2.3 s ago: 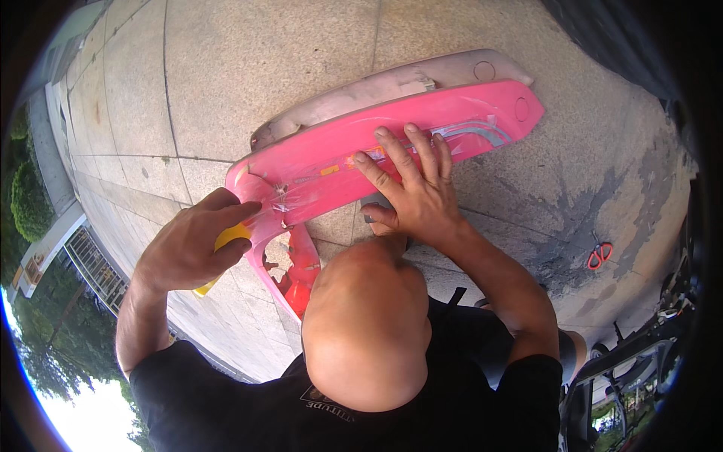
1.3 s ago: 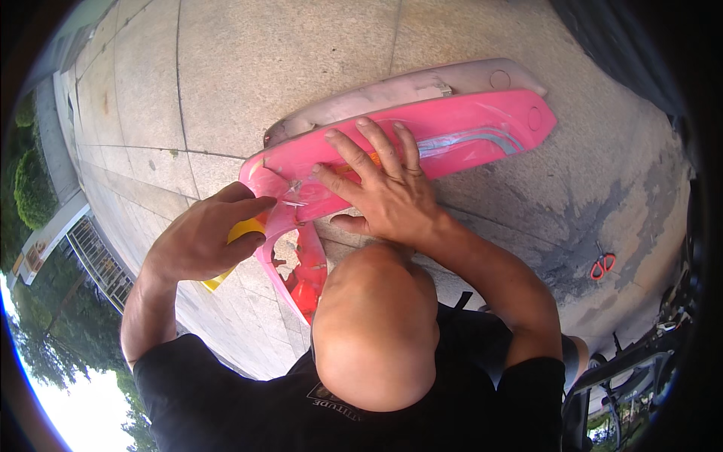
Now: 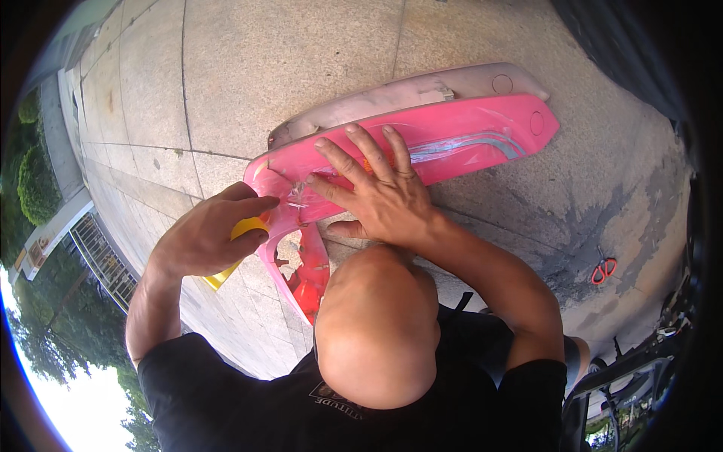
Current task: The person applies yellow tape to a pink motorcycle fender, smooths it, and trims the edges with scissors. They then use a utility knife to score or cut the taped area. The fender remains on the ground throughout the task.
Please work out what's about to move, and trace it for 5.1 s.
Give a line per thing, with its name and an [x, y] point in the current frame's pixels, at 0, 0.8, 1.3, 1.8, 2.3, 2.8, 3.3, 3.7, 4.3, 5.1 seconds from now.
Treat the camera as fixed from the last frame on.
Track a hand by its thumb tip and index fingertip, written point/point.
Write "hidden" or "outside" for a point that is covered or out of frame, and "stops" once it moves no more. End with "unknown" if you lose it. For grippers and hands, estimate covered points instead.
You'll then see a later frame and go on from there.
yellow tape roll: [239, 243] [216, 235] [234, 247] [230, 250] [230, 254] [234, 251] [234, 253] [238, 258] [244, 262] [247, 264]
red-handled scissors: [603, 267] [606, 269] [598, 267] [488, 310] [375, 287] [358, 285] [362, 269] [331, 278] [332, 286] [357, 313]
pink motorcycle fender: [382, 156] [387, 138] [387, 138] [387, 138] [387, 138] [387, 138] [387, 138] [390, 144] [405, 162] [399, 136]
left hand: [259, 239]/[272, 203] [223, 211]/[237, 181] [240, 227]/[252, 205] [255, 234]/[273, 211] [261, 241]/[277, 216] [265, 240]/[282, 212] [263, 243]/[279, 212] [268, 248]/[283, 217] [273, 250]/[289, 221] [272, 242]/[289, 214]
right hand: [333, 231]/[313, 182] [596, 278]/[602, 268] [590, 267]/[601, 254] [453, 286]/[442, 234] [386, 272]/[371, 253] [362, 288]/[351, 258] [385, 204]/[377, 203] [322, 215]/[322, 204] [319, 224]/[323, 210] [371, 285]/[343, 271]

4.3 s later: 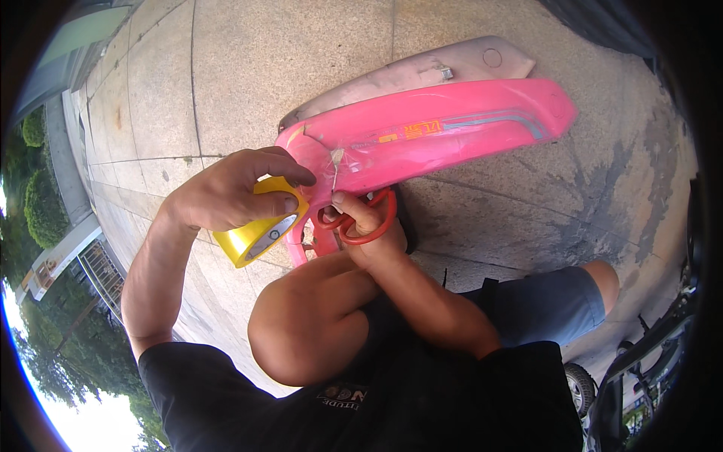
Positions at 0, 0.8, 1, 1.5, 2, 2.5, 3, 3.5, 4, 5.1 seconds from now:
yellow tape roll: [260, 226] [263, 223] [266, 223] [263, 222] [244, 237] [217, 206] [207, 213] [261, 182] [483, 178] [488, 226]
red-handled scissors: [361, 215] [388, 248] [387, 235] [359, 217] [359, 225] [319, 195] [355, 194] [551, 129] [587, 165] [590, 172]
pink motorcycle fender: [416, 131] [408, 107] stops
left hand: [291, 209]/[307, 184] [291, 192]/[308, 172] [293, 188]/[309, 168] [287, 191]/[305, 171] [262, 215]/[284, 189] [212, 172]/[220, 158] [184, 186]/[192, 170] [242, 205]/[243, 118] [497, 215]/[505, 202] [503, 265]/[513, 249]
right hand: [337, 194]/[340, 181] [396, 251]/[364, 246] [395, 229]/[357, 239] [373, 194]/[319, 222] [375, 205]/[332, 240] [333, 204]/[314, 176] [355, 211]/[345, 176] [535, 128]/[549, 113] [582, 174]/[587, 157] [491, 137]/[497, 96]

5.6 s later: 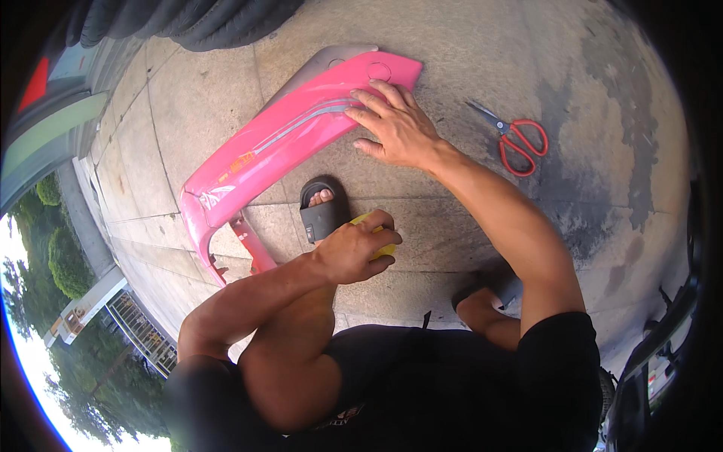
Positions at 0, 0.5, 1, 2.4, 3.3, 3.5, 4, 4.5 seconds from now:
yellow tape roll: [377, 235] [380, 240] [378, 173] [406, 142] [437, 145] [430, 144] [430, 138] [423, 136]
left hand: [389, 262]/[398, 242] [392, 246]/[397, 219] [370, 157]/[363, 137] [351, 119]/[348, 110] [335, 107]/[331, 107] [338, 107]/[333, 103] [339, 101]/[324, 84] [338, 100]/[327, 77]
right hand: [356, 145]/[342, 109] [363, 130]/[357, 107] [376, 191]/[390, 157] [405, 143]/[403, 106] [400, 124]/[400, 113] [395, 121]/[398, 119] [395, 112]/[397, 109] [389, 107]/[402, 107]

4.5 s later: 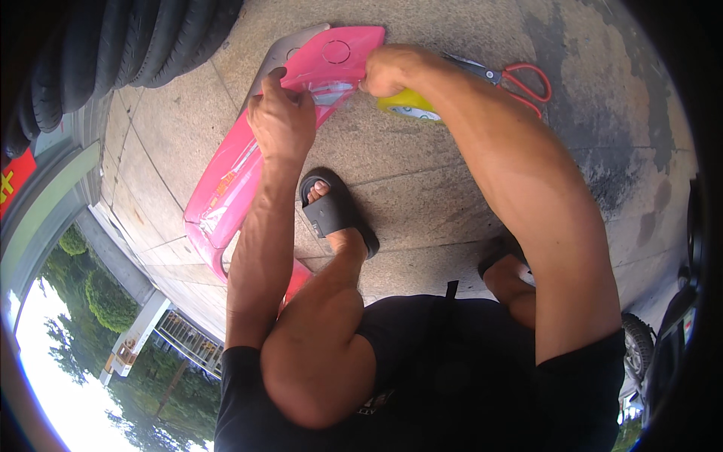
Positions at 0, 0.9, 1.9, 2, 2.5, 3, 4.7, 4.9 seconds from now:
yellow tape roll: [409, 104] [396, 102] [390, 100] [389, 99] [388, 99] [386, 100] [430, 92] [439, 107]
left hand: [304, 92]/[285, 72] [305, 90]/[293, 72] [308, 95]/[292, 72] [307, 94]/[292, 71] [307, 94]/[291, 72] [329, 131]/[323, 95] [391, 90]/[384, 80] [398, 100]/[389, 91]
right hand: [362, 83]/[379, 78] [352, 85]/[377, 73] [351, 87]/[374, 74] [355, 87]/[374, 74] [351, 89]/[374, 75] [351, 89]/[373, 74] [482, 60]/[479, 36] [523, 102]/[502, 64]

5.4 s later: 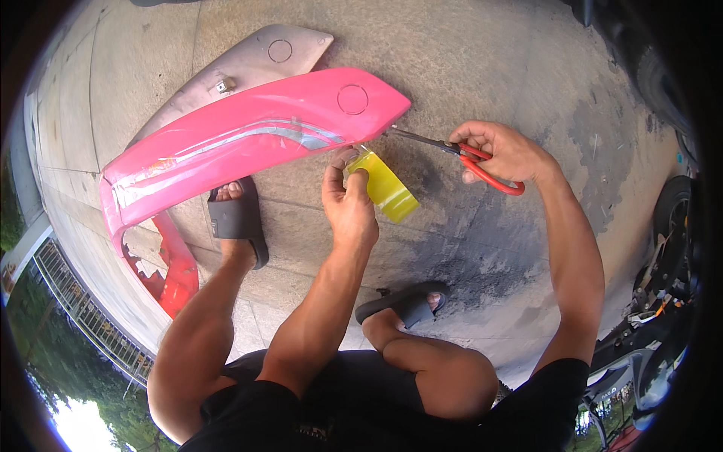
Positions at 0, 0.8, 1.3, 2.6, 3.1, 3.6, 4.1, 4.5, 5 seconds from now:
yellow tape roll: [383, 186] [382, 193] [380, 191] [415, 227] [413, 220] [420, 237] stops
red-handled scissors: [465, 156] [419, 131] [410, 136] [485, 197] [505, 227] [508, 233] stops
left hand: [361, 172]/[353, 149] [363, 182]/[357, 159] [363, 178]/[360, 159] [412, 235]/[415, 200] [430, 230]/[428, 178] [417, 276]/[415, 231] outside outside/[347, 430] [366, 451]/[375, 437]
right hand: [464, 179]/[452, 144] [421, 152]/[404, 132] [415, 158]/[393, 137] [482, 209]/[489, 178] [498, 244]/[516, 228] [422, 444]/[437, 427] unknown

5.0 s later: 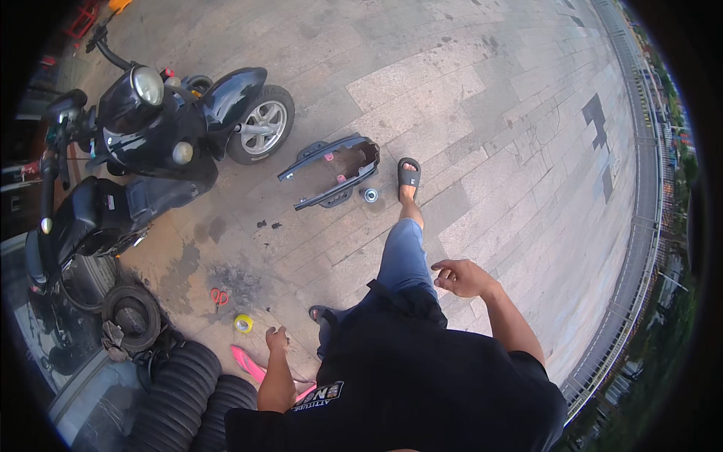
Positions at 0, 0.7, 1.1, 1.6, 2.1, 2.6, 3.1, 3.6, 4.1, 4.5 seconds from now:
left hand: [284, 324]/[275, 324] [353, 124]/[354, 131] [282, 18]/[281, 27] [246, 17]/[248, 24] [156, 31]/[157, 35] [103, 71]/[105, 70] [73, 122]/[75, 121] [49, 171]/[49, 172] [36, 195]/[37, 194] [23, 256]/[25, 258]
right hand: [439, 278]/[437, 267] [478, 8]/[471, 4] outside outside outside [129, 13]/[131, 13] [57, 88]/[57, 90] [51, 119]/[52, 120] [12, 210]/[13, 212] [24, 220]/[26, 219]

